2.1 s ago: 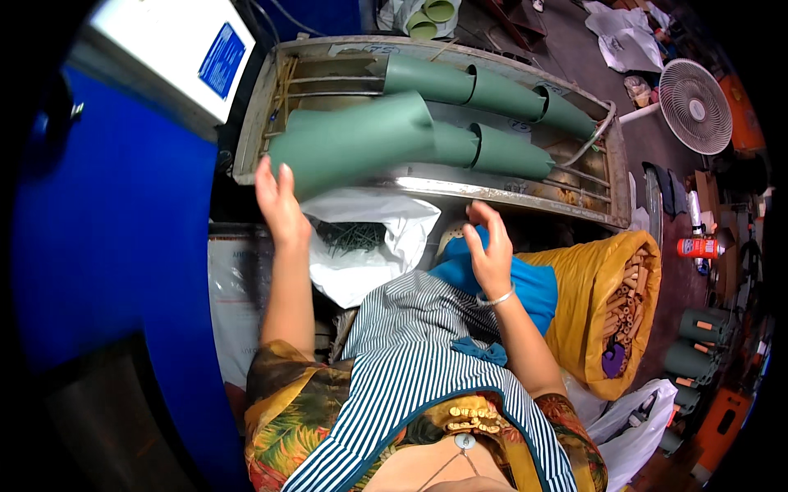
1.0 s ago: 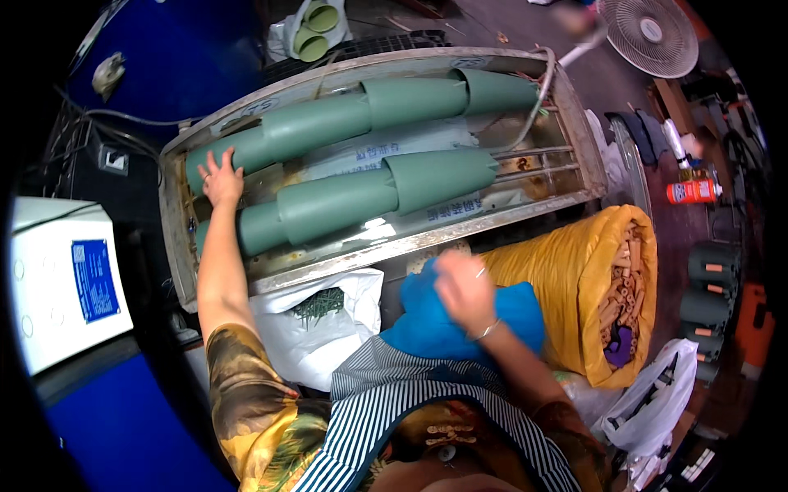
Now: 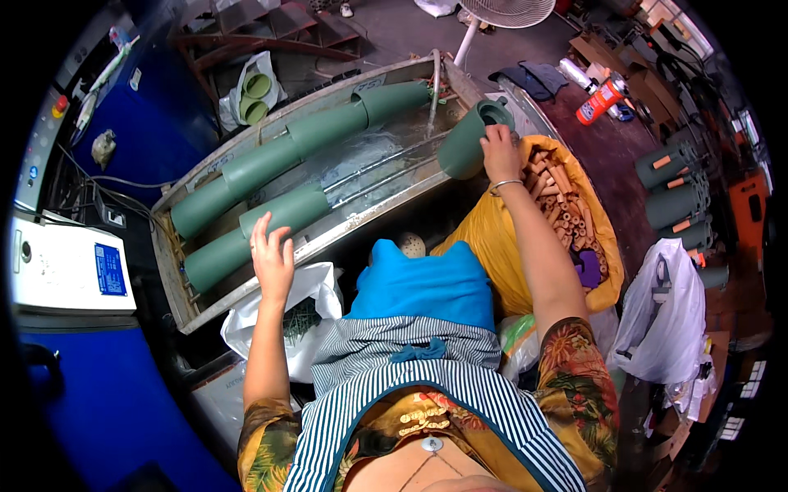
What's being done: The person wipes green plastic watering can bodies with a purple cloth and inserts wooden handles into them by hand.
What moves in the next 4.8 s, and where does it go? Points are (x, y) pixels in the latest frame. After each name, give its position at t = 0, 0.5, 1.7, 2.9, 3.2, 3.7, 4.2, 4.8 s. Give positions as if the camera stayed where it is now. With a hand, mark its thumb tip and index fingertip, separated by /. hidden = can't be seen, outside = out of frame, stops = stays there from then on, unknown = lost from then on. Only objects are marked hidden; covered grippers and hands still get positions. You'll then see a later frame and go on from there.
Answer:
green plastic watering can body: (472, 140) (453, 148) (313, 132) (353, 175) (347, 199) (370, 253) (384, 247) (426, 301)
purple cloth: (586, 267) (586, 267) (559, 209) (392, 227) (400, 185) (455, 221) (507, 258) (556, 264)
left hand: (288, 242)/(286, 232) (457, 129)/(431, 113) (286, 125)/(279, 111) (362, 262)/(341, 256) (289, 256)/(296, 241) (317, 277)/(340, 264) (297, 251)/(310, 230) (380, 250)/(400, 254)
right hand: (481, 138)/(486, 131) (431, 184)/(426, 174) (589, 206)/(573, 198) (435, 147)/(379, 145) (413, 180)/(394, 163) (404, 192)/(366, 198) (511, 223)/(482, 212) (505, 340)/(487, 328)

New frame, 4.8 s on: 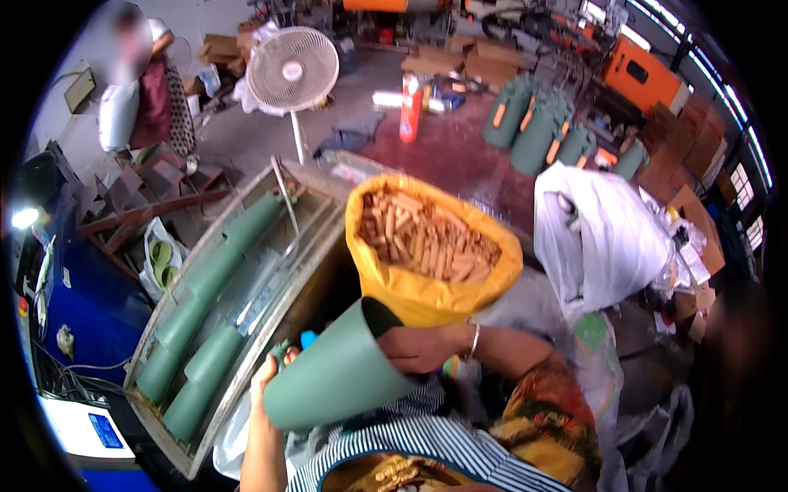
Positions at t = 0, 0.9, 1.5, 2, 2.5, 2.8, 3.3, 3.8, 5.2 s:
green plastic watering can body: (339, 373) (350, 348) (372, 352) (393, 348) (381, 352) (375, 351) (400, 354) (378, 378) (376, 352)
purple cloth: (416, 282) (482, 260) stops
wooden handle: hidden hidden (347, 354) (344, 353) (341, 353) (334, 348) (346, 357) (311, 345) (312, 330)
dark green plastic base ring: hidden hidden hidden hidden hidden hidden (451, 325) (444, 366) (444, 333)
left hand: (266, 349)/(288, 345) (274, 354)/(300, 346) (303, 346)/(323, 355) (333, 356)/(331, 350) (335, 364)/(321, 353) (324, 358)/(315, 348) (333, 373)/(317, 362) (288, 358)/(293, 352) (294, 341)/(293, 343)
right hand: (380, 372)/(365, 369) (400, 249)/(401, 240) (353, 364)/(345, 346) (343, 366)/(350, 364) (512, 367)/(522, 361) (521, 377)/(534, 369) (462, 329)/(450, 307) (449, 411)/(443, 361) (487, 305)/(467, 268)

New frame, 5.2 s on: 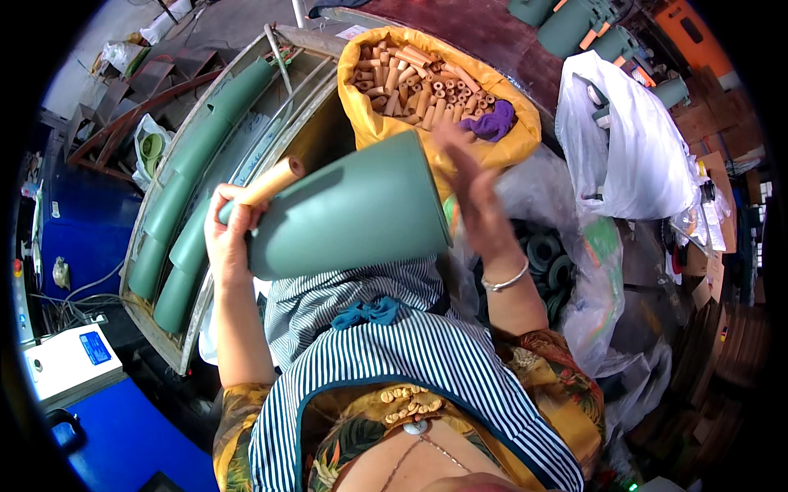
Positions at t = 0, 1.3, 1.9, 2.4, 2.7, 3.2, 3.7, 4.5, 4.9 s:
green plastic watering can body: (347, 209) (377, 165) (409, 163) (317, 137) (292, 159) (319, 146) (259, 186) (245, 192) (242, 192)
wooden handle: (270, 182) (275, 132) (318, 122) (281, 178) (275, 208) (299, 201) (257, 237) (253, 239) (262, 242)
dark green plastic base ring: (435, 191) (439, 147) (483, 174) hidden hidden hidden hidden hidden hidden
green plastic lid: hidden hidden hidden hidden hidden (377, 136) (308, 179) (303, 168) (324, 179)
left hand: (245, 197)/(249, 201) (251, 147)/(263, 149) (291, 125)/(289, 140) (291, 188)/(300, 181) (294, 202)/(299, 196) (321, 187)/(336, 182) (277, 224)/(290, 214) (271, 221)/(279, 217) (287, 225)/(288, 225)
right hand: (493, 156)/(470, 112) (482, 200)/(459, 125) (489, 235)/(498, 120) (602, 118)/(604, 111) (599, 116)/(599, 113) (360, 177)/(397, 137) (338, 193)/(323, 187) (295, 204)/(300, 195) (320, 182)/(333, 180)

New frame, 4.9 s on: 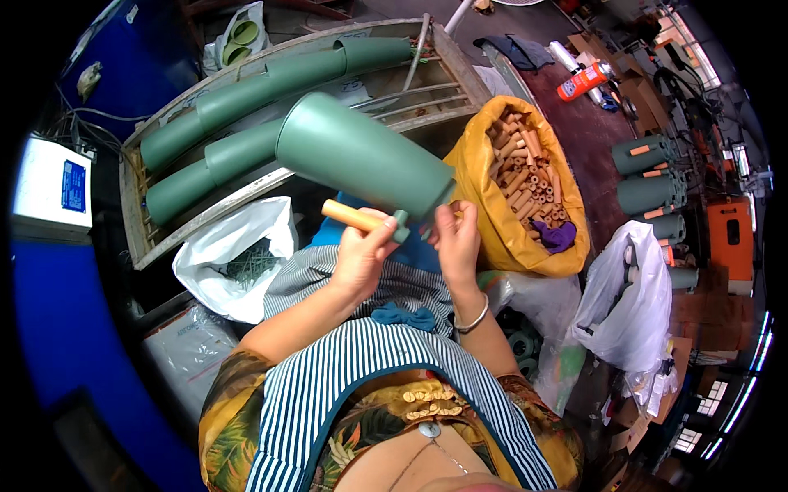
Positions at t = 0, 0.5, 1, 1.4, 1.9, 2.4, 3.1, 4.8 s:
green plastic watering can body: (363, 157) (405, 166) (417, 236) (413, 237) (574, 244) (644, 194) (656, 208) (657, 234)
wooden handle: (352, 216) (323, 192) (335, 240) (332, 235) (457, 210) (621, 207) (648, 209) hidden
dark green plastic base ring: hidden (420, 93) (459, 233) (453, 229) hidden hidden hidden hidden
green plastic lid: (441, 204) hidden hidden hidden hidden (661, 192) (678, 210) hidden
left hand: (391, 220)/(386, 219) (336, 223)/(326, 195) (321, 261)/(313, 223) (317, 261)/(309, 222) (440, 207)/(453, 180) (371, 209)/(371, 203) (354, 199)/(351, 196) (361, 213)/(358, 210)
right hand: (441, 206)/(443, 208) (429, 221)/(457, 182) (464, 235)/(445, 183) (452, 242)/(441, 197) (450, 227)/(458, 163) (628, 200)/(648, 202) (631, 208)/(647, 213) (379, 228)/(374, 218)

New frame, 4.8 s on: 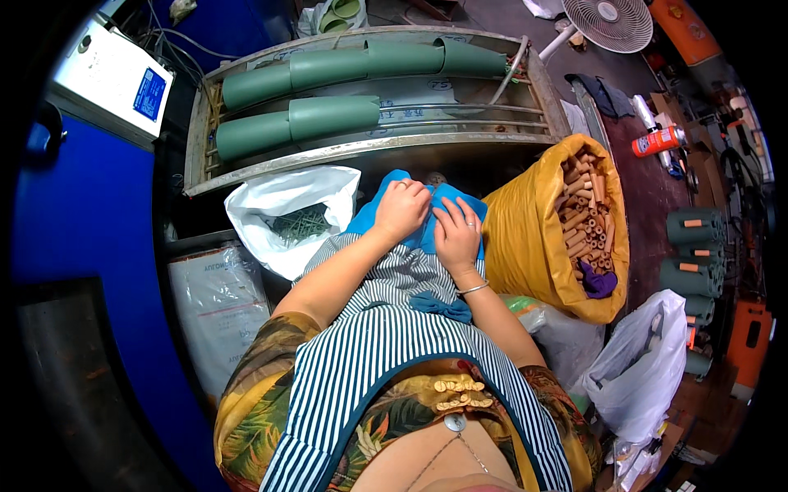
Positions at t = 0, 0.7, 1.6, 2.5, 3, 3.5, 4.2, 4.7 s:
left hand: (427, 203)/(424, 199) (424, 189)/(418, 188) (421, 174)/(413, 180) (422, 174)/(413, 178) (423, 173)/(416, 179) (382, 180)/(389, 186) (239, 291)/(242, 291) (234, 307)/(239, 312)
right hand: (439, 222)/(437, 211) (444, 223)/(442, 212) (444, 220)/(442, 209) (448, 219)/(447, 209) (448, 219)/(447, 208) (448, 219)/(446, 209) (454, 221)/(454, 210) (428, 223)/(424, 205)

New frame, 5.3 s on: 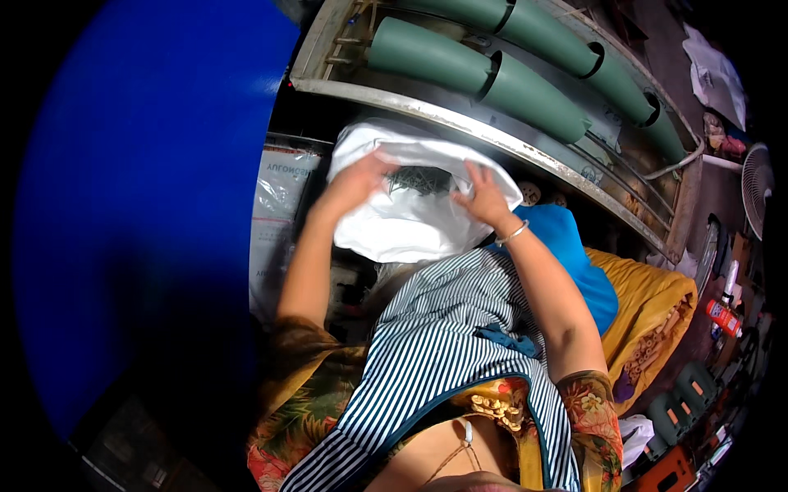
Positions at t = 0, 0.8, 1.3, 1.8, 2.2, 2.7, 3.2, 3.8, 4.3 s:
green plastic watering can body: (534, 97) (534, 97) (534, 97) (534, 97) (534, 97) (534, 97) (534, 97) (534, 97) (579, 93)
green plastic watering can body: hidden (319, 207) (293, 192) (468, 143) (430, 113) (670, 273) (647, 169) (653, 194) (653, 194)
white sack of green plastic scraps: (419, 191) (422, 165) (430, 165) stops
left hand: (374, 170)/(380, 157) (295, 228)/(301, 231) (245, 233)/(253, 219) (384, 126)/(403, 113) (377, 114)/(397, 105) (578, 172)/(585, 147) (603, 138)/(602, 126) (547, 123)/(554, 113) (580, 65)/(583, 37)
right hand: (456, 191)/(471, 161) (490, 199)/(498, 163) (381, 251)/(379, 207) (453, 202)/(477, 164) (523, 249)/(545, 223) (661, 264)/(674, 233) (597, 314)/(608, 307) (585, 313)/(595, 308) (581, 307)/(589, 302)

